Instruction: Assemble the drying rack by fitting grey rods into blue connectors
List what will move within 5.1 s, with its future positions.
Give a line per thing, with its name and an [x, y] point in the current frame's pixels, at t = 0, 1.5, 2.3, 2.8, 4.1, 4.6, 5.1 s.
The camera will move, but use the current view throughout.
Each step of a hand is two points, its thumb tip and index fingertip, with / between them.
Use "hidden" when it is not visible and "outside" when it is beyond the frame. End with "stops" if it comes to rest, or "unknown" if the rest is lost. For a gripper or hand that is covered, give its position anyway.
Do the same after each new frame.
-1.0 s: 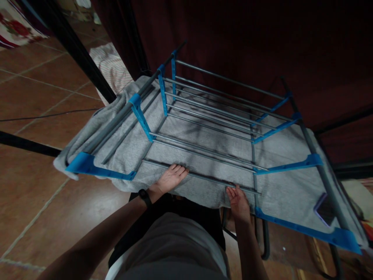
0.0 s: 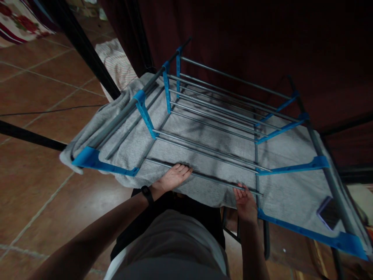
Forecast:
grey metal rod: [203, 176] [198, 168] [203, 170] [201, 167] [223, 107] [197, 160] [199, 164]
left hand: [184, 173]/[192, 170] [176, 167]/[177, 164] [181, 173]/[182, 168] [177, 174]/[179, 168] [187, 173]/[191, 169] [191, 163]/[188, 154] [186, 159]/[182, 161]
right hand: [246, 189]/[245, 188] [252, 182]/[252, 183] [239, 177]/[240, 175] [221, 168]/[218, 166] [232, 159]/[228, 151] [217, 172]/[212, 163] [216, 175]/[213, 165]

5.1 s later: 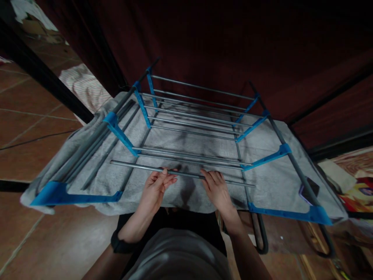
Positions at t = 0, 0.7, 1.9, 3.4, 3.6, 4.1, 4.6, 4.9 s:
grey metal rod: [183, 173] [183, 168] [191, 165] [189, 159] [189, 159] [189, 158] [193, 154] [194, 151]
left hand: [168, 172]/[166, 174] [159, 170]/[158, 171] [169, 167]/[168, 168] [171, 159]/[168, 164] [172, 158]/[168, 164] [172, 154]/[169, 159] [170, 147]/[170, 154] [173, 145]/[172, 153]
right hand: [203, 180]/[198, 172] [241, 171]/[243, 169] [248, 158]/[249, 160] [247, 158]/[249, 160] [247, 158]/[249, 161] [247, 160]/[246, 162] [213, 163]/[211, 152] [205, 157]/[198, 148]

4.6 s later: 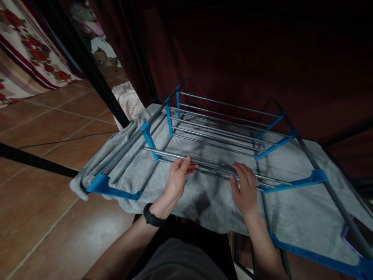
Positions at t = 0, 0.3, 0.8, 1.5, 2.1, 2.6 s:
left hand: [192, 156]/[190, 163] [195, 155]/[192, 162] [150, 145]/[146, 141] [147, 137]/[154, 138] [155, 142]/[152, 137] [154, 146]/[155, 141]
right hand: [232, 178]/[231, 167] [223, 170]/[217, 161] [225, 169]/[218, 160] stops

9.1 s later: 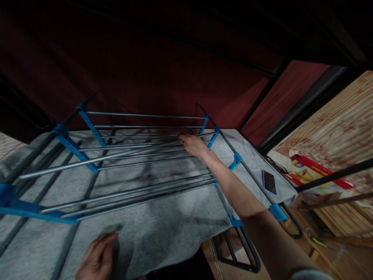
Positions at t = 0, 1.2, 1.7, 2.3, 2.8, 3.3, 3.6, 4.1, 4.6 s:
grey metal rod: [131, 152] [134, 135] [138, 132] [156, 133] [158, 132] [161, 135] stops
grey and blue drying rack: [150, 171] [150, 171] [150, 171] [150, 171] [150, 171] [156, 169] stops
left hand: [110, 245]/[117, 238] [150, 138]/[152, 132] [149, 135]/[151, 130] [149, 137]/[151, 135] [112, 115]/[107, 109] [85, 134]/[83, 131] [84, 136]/[82, 128] [79, 133]/[81, 128] [72, 125]/[81, 130]
right hand: [183, 142]/[178, 143] [211, 121]/[211, 116] unknown

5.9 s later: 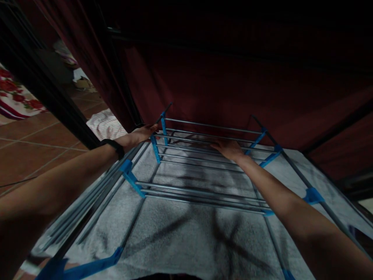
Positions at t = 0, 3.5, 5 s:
grey metal rod: hidden [96, 192] outside
left hand: [160, 127]/[160, 129] [102, 196]/[101, 195] unknown
right hand: [212, 146]/[216, 146] [213, 250]/[207, 239] [199, 256]/[195, 245]

